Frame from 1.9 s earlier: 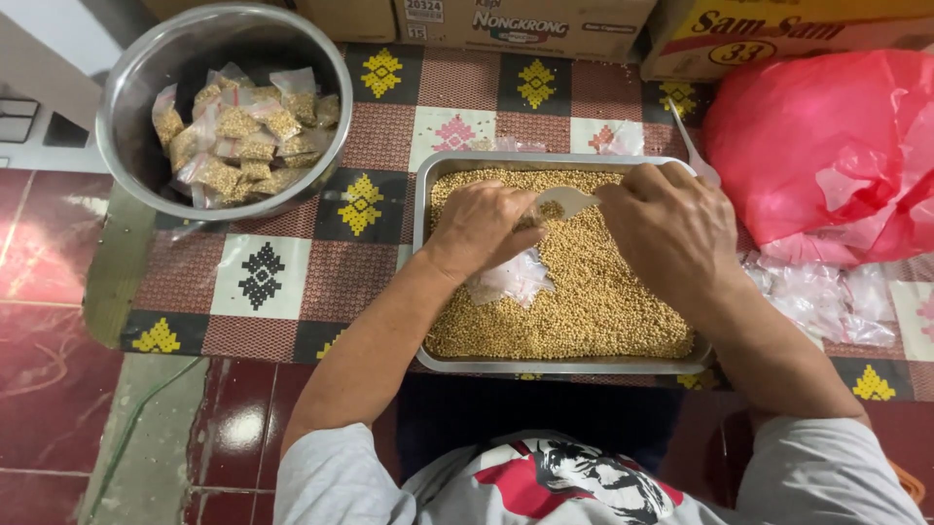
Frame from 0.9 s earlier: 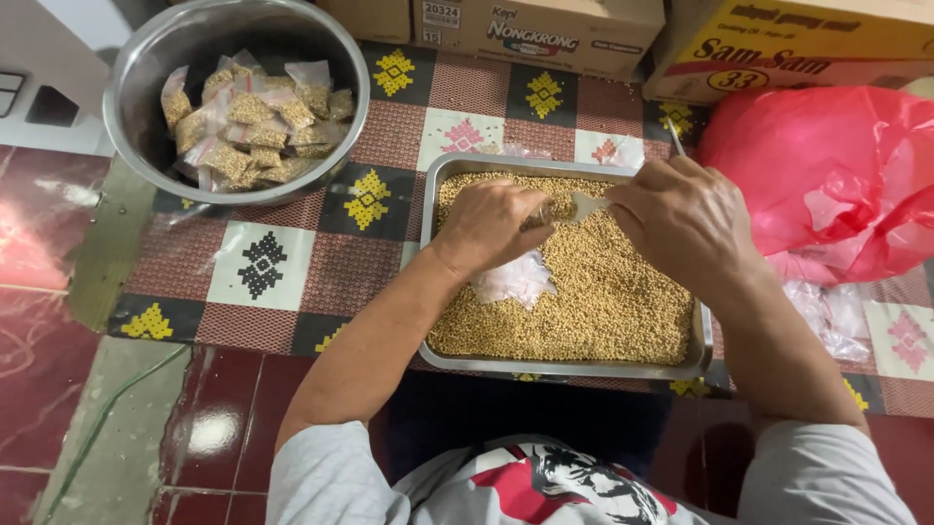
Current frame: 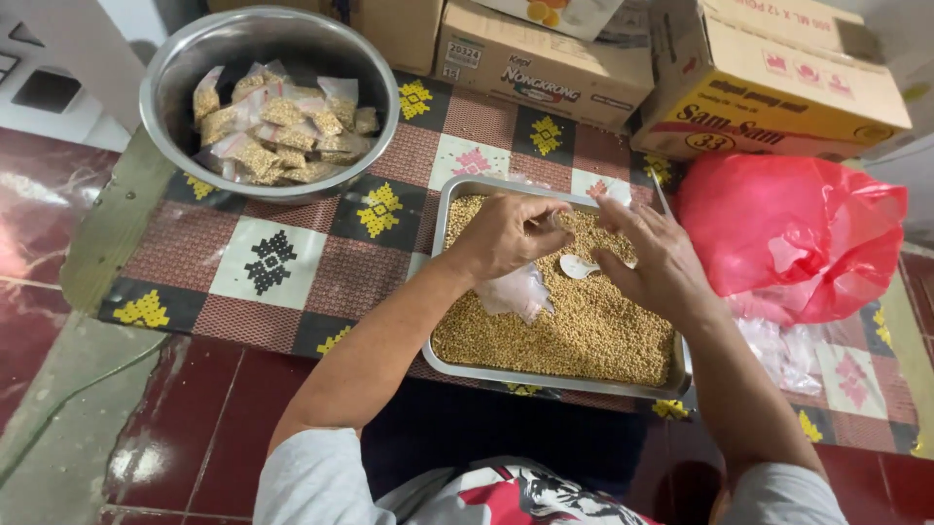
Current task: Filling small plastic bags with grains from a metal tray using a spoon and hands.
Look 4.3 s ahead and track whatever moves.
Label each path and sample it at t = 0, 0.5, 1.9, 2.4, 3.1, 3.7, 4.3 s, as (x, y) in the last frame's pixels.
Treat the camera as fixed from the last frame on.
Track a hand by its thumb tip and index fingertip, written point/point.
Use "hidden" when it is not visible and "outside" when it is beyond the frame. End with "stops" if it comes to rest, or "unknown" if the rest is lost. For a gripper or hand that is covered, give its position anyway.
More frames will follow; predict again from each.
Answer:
small clear zip bag: (549, 225) (555, 225) (547, 238) (540, 230) (569, 226) (574, 233) (571, 240)
left hand: (571, 242)/(568, 223) (575, 244)/(579, 227) (553, 256)/(552, 257) (546, 243)/(550, 240) (570, 228)/(577, 225) (570, 236)/(576, 236) (571, 241)/(575, 240)
right hand: (592, 251)/(595, 200) (575, 241)/(571, 228) (583, 239)/(577, 237) (583, 238)/(576, 232) (582, 232)/(579, 217) (578, 237)/(577, 224) (572, 239)/(573, 237)

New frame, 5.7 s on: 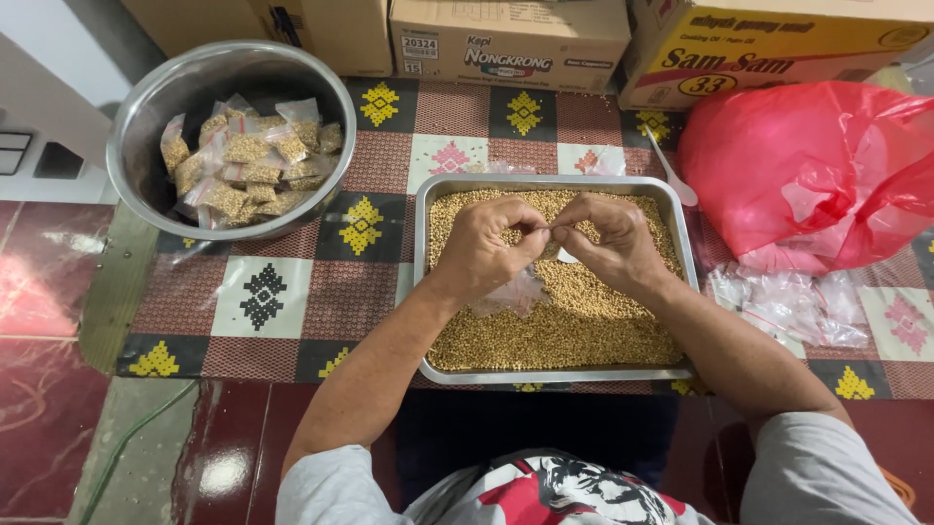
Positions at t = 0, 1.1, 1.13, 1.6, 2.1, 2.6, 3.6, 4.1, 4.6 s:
small clear zip bag: (549, 238) (548, 236) (548, 236) (546, 239) (538, 237) (280, 138) (292, 141) stops
small clear zip bag: hidden hidden hidden hidden hidden hidden (507, 238) (539, 240) (555, 214)
left hand: (546, 238)/(546, 242) (542, 238)/(544, 242) (542, 238)/(545, 242) (542, 234)/(544, 241) (535, 230)/(540, 242) (294, 126)/(266, 115) (495, 221)/(493, 232) (551, 234)/(541, 231) (565, 187)/(568, 217)
right hand: (552, 232)/(547, 233) (551, 231)/(550, 235) (551, 233)/(550, 236) (563, 228)/(561, 233) (561, 229)/(548, 233) (558, 220)/(552, 207) (548, 253)/(538, 243) (559, 237)/(554, 244) (582, 211)/(568, 209)

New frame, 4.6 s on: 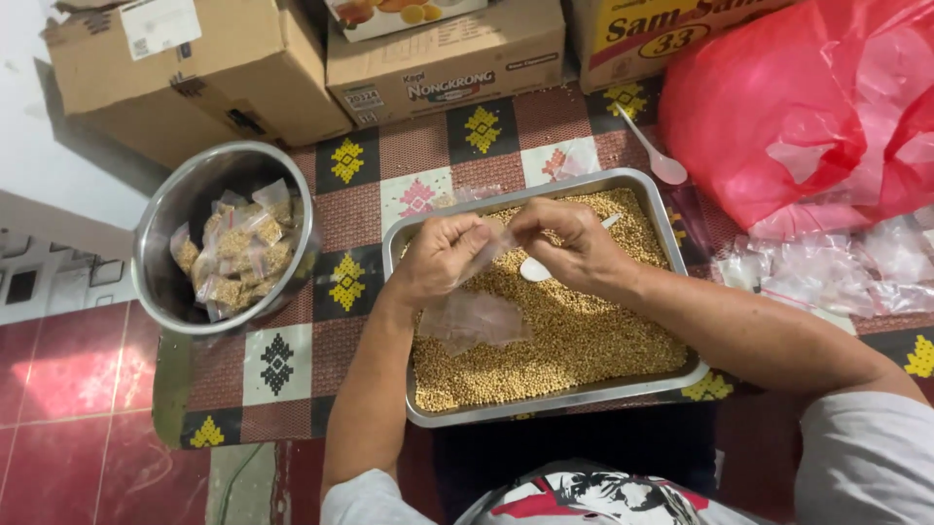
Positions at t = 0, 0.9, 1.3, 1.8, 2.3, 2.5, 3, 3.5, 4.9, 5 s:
white plastic spoon: (539, 268) (539, 268) (539, 268) (539, 268) (540, 262) (541, 264) (543, 269) (545, 273) (608, 240) (590, 247)
small clear zip bag: (490, 249) (476, 249) (493, 251) (490, 251) (483, 245) (491, 268) (507, 293) (503, 290) (523, 286) (517, 272)
small clear zip bag: hidden hidden (507, 289) (507, 289) (507, 289) (494, 316) (513, 319) stops
left hand: (487, 224)/(498, 253) (481, 249)/(475, 223) (512, 270)/(499, 218) (509, 258)/(494, 224) (499, 251)/(484, 226) (505, 272)/(517, 252) (518, 303)/(520, 290) (516, 302)/(521, 284) (528, 299)/(534, 280) (525, 280)/(527, 260)
right hand: (526, 235)/(507, 238) (514, 248)/(500, 250) (514, 248)/(493, 249) (508, 251)/(491, 251) (554, 252)/(560, 240) (526, 301)/(515, 294) (544, 274)/(542, 269) (557, 265)/(558, 265) (635, 236)/(641, 231) (602, 250)/(608, 244)

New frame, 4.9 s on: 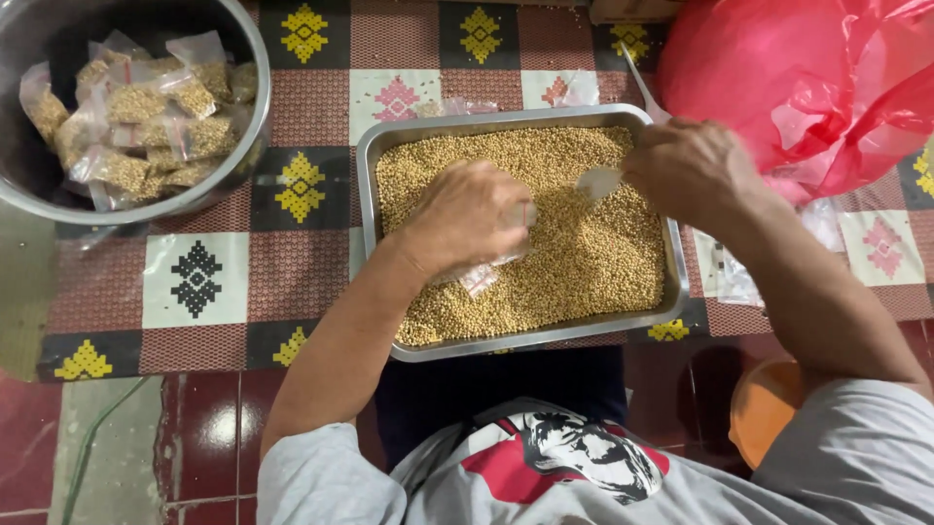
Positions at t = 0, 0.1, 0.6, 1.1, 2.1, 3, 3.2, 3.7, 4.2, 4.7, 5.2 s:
white plastic spoon: (600, 182) (580, 187) (558, 173) (532, 174) (570, 167) (561, 199) stops
small clear zip bag: (518, 216) (513, 200) (512, 184) (518, 179) (521, 175) (516, 151) (514, 161) (512, 160) (518, 161) (517, 178) (518, 163)
left hand: (523, 230)/(530, 212) (522, 210)/(524, 189) (519, 203)/(513, 180) (512, 197)/(501, 180) (513, 192)/(509, 178) (518, 177)/(514, 143) (532, 170)/(516, 157) (535, 172)/(535, 170) (529, 161)/(532, 166) (524, 170)/(525, 173) (516, 159)/(516, 157)
right hand: (633, 180)/(638, 176) (598, 191)/(602, 185) (593, 172)/(586, 162) (568, 159)/(580, 174) (605, 162)/(610, 159) (571, 173)/(561, 152) (527, 185)/(519, 169) (550, 155)/(537, 147) (548, 149)/(536, 145) (533, 160)/(523, 161) (546, 154)/(542, 159)

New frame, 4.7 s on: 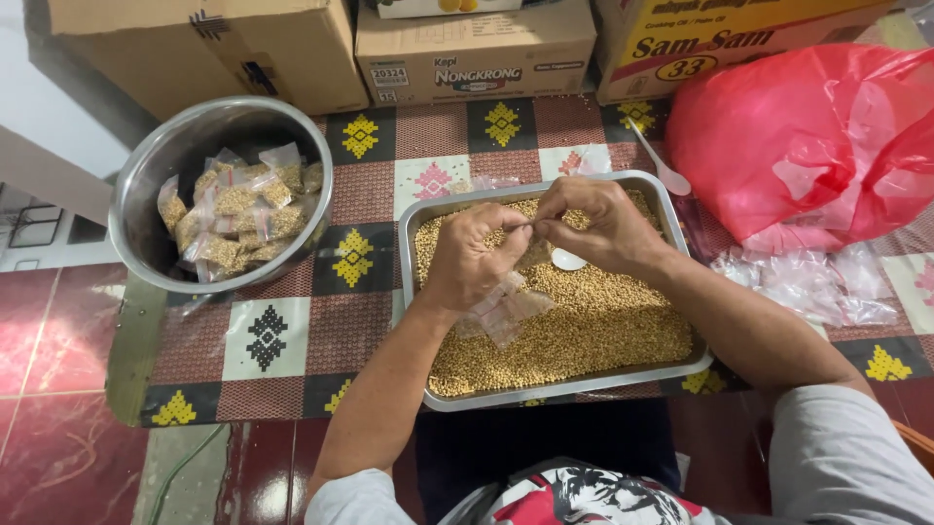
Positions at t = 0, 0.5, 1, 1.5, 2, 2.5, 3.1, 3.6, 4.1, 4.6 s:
small clear zip bag: (533, 241) (535, 227) (361, 145) (282, 210) stops
small clear zip bag: hidden hidden hidden (501, 279) (533, 208) (522, 229) (526, 226) (522, 239) (522, 237) (514, 234)
left hand: (534, 234)/(535, 237) (525, 226)/(525, 224) (361, 155)/(366, 163) (406, 167)/(400, 161) (502, 213)/(495, 228) (530, 234)/(526, 233) (522, 219)/(520, 234) (516, 226)/(517, 251) (544, 248)/(540, 236) (528, 252)/(525, 230)
right hand: (543, 225)/(534, 227) (554, 220)/(551, 224) (543, 220)/(530, 213) (502, 313)/(514, 279) (547, 214)/(539, 208) (534, 246)/(523, 247) (536, 248)/(518, 243) (538, 242)/(526, 238) (531, 244)/(518, 240) (551, 222)/(537, 219)

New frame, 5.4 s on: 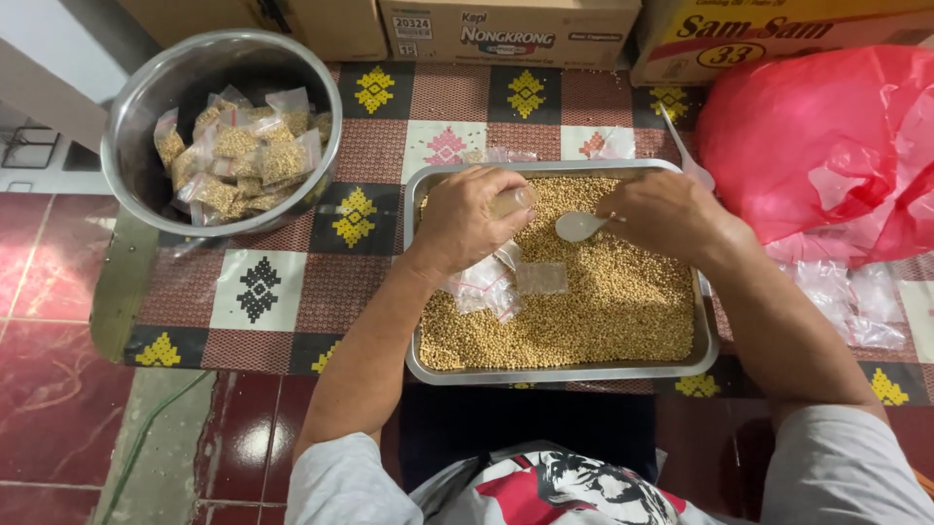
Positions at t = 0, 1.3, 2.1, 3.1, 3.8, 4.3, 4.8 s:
white plastic spoon: (581, 226) (564, 204) (553, 195) (575, 185) (563, 227) stops
small clear zip bag: (512, 203) (519, 217) (528, 206) (525, 203) (521, 207) (531, 217) (538, 204)
left hand: (530, 214)/(526, 193) (528, 233)/(522, 211) (531, 231)/(528, 201) (533, 225)/(526, 201) (541, 219)/(535, 204) (542, 238)/(542, 219) (552, 240)/(544, 223)
right hand: (611, 227)/(611, 224) (590, 211)/(592, 203) (605, 190)/(604, 187) (610, 182)/(615, 178) (575, 212)/(557, 183) (560, 218)/(551, 218) (566, 218)/(562, 198)

